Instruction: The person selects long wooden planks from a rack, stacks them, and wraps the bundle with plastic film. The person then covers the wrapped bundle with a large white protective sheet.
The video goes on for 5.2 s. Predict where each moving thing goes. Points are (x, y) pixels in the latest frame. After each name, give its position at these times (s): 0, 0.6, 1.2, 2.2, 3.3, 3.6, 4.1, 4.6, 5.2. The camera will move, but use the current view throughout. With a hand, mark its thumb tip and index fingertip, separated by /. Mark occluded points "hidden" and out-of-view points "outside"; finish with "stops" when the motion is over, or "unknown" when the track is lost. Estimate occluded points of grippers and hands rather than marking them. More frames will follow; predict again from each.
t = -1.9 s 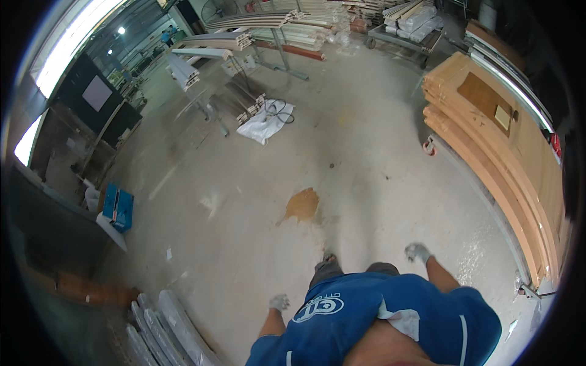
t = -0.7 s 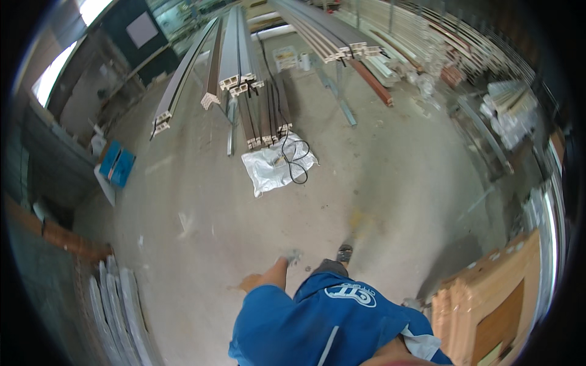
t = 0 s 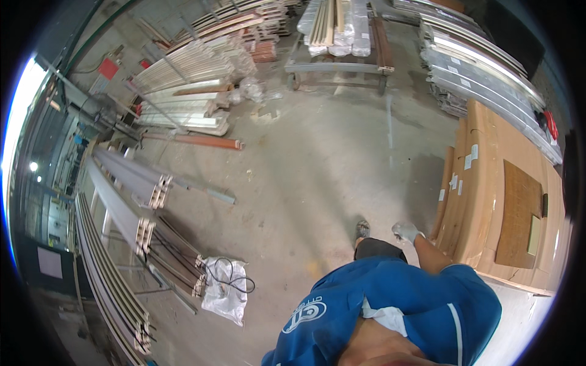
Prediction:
long narrow brown trim plank: (340, 13) (340, 13) (340, 13) (337, 4) outside outside outside outside (302, 12)
left hand: (297, 298)/(301, 299) (290, 197)/(293, 200) (263, 116)/(265, 118) (285, 77)/(285, 81) (335, 14)/(327, 17) (323, 9)/(317, 12) (319, 33)/(314, 45) (310, 45)/(296, 53) (300, 57)/(282, 61)
right hand: (392, 231)/(392, 234) (374, 147)/(373, 148) (347, 73)/(349, 76) (335, 27)/(342, 28) (329, 17)/(320, 23) (333, 17)/(326, 21) (325, 11)/(323, 17) (317, 11)/(316, 16) outside

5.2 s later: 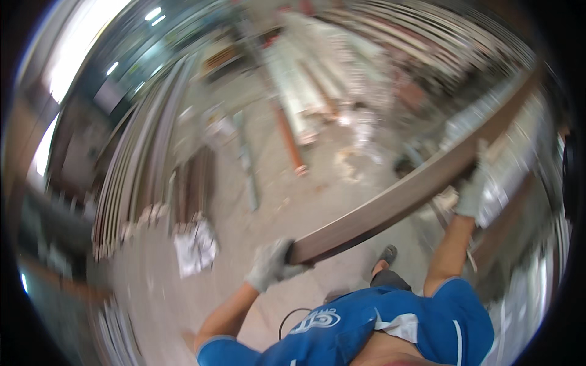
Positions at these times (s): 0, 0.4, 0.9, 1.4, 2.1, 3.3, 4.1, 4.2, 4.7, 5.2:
long narrow brown trim plank: (430, 178) (189, 299) (107, 253) (80, 277) (70, 265) (81, 237) (85, 232) (84, 236) (84, 243) (87, 231)
left hand: (311, 269)/(293, 246) (220, 309)/(200, 296) (181, 305)/(168, 302) (151, 329)/(142, 330) (126, 329)/(123, 331) (111, 290)/(117, 292) (104, 269)/(111, 270) (105, 265)/(112, 267) (108, 268)/(115, 271) (112, 271)/(117, 274)
right hand: (481, 144)/(469, 138) (418, 174)/(366, 153) (123, 197)/(120, 171) (76, 256)/(79, 237) (76, 267)/(78, 258) (96, 239)/(99, 235) (102, 236)/(107, 226) (99, 242)/(105, 232) (99, 255)/(100, 244) (102, 244)/(104, 233)

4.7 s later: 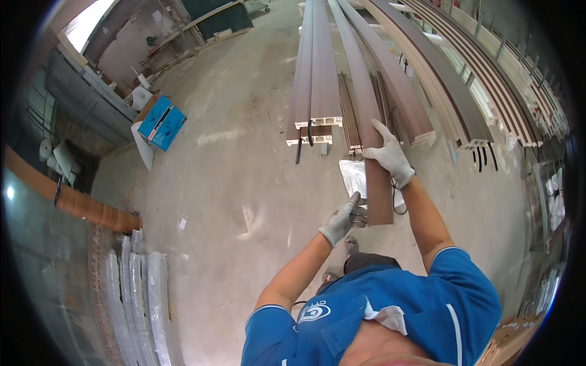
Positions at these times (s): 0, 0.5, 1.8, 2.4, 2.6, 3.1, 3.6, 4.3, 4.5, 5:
long narrow brown trim plank: (364, 91) (359, 75) (363, 29) (364, 25) (367, 26) (376, 34) (385, 44) hidden hidden hidden
left hand: (355, 192)/(368, 203) (278, 200)/(287, 208) (375, 29)/(375, 35) (374, 26)/(376, 35) (380, 32)/(382, 39) (365, 25)/(368, 32) (291, 45)/(293, 47) (264, 144)/(263, 143) (265, 155)/(264, 154) (274, 154)/(271, 153)
right hand: (362, 152)/(371, 122) (373, 126)/(380, 104) (389, 94)/(411, 74) (389, 90)/(398, 63) (395, 97)/(406, 72) (408, 104)/(428, 90) (382, 66)/(388, 51) (326, 131)/(327, 135) (346, 144)/(347, 146) (360, 149)/(361, 152)

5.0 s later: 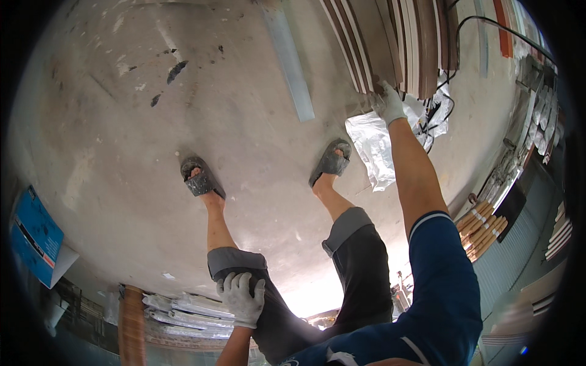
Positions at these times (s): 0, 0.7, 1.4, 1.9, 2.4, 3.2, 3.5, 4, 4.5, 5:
short wide brown plank with black seal: (374, 37) outside hidden hidden hidden hidden hidden hidden hidden hidden
left hand: (262, 281)/(249, 276) (261, 273)/(250, 270) (365, 296)/(372, 278) unknown
right hand: (383, 80)/(379, 80) (467, 59)/(454, 50) outside outside unknown

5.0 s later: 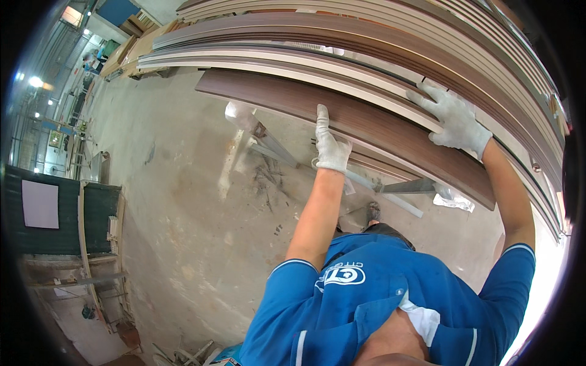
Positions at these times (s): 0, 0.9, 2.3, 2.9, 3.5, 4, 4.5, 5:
short wide brown plank with black seal: (353, 119) (363, 135) (306, 123) (291, 116) (264, 102) (298, 122) hidden hidden
long wide brown plank with black seal and cream underside: (362, 71) (380, 100) (339, 84) (333, 95) (307, 73) (336, 108) (387, 167) (373, 156)
long wide brown plank with black seal: (357, 89) (372, 120) (321, 114) (309, 112) (282, 94) (314, 125) (394, 175) (396, 154)
left hand: (318, 106)/(327, 106) (326, 118)/(338, 119) (343, 132)/(349, 122) (330, 135)/(336, 136) (184, 77)/(194, 75) (195, 82)/(207, 81) unknown
right hand: (439, 129)/(410, 92) (417, 87)/(417, 82) (390, 93)/(382, 78) (391, 99)/(386, 84) (389, 96)/(385, 83) (407, 94)/(401, 59) (513, 236)/(503, 227) (506, 206)/(500, 194)

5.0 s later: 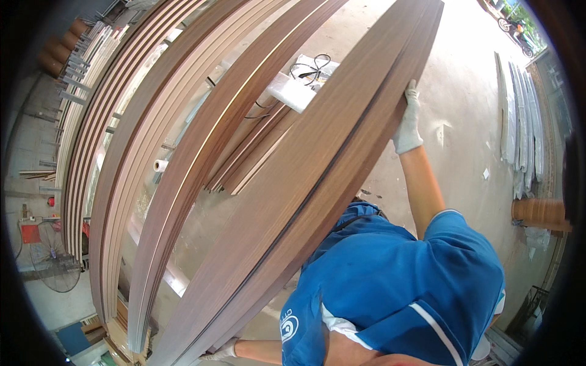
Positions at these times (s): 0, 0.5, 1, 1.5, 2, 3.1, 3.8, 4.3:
long wide brown plank with black seal and cream underside: (298, 183) (286, 170) (234, 238) (207, 259) (215, 294) (198, 243) (209, 248) (294, 116)
long wide brown plank with black seal: (326, 208) (309, 195) (236, 287) (234, 325) stops
right hand: (414, 80)/(393, 77) (395, 65)/(374, 63) (356, 39)/(353, 23) (301, 145)/(277, 130) (375, 156)/(351, 132) (343, 137)/(340, 126) (351, 124)/(352, 108) (329, 175)/(334, 153)

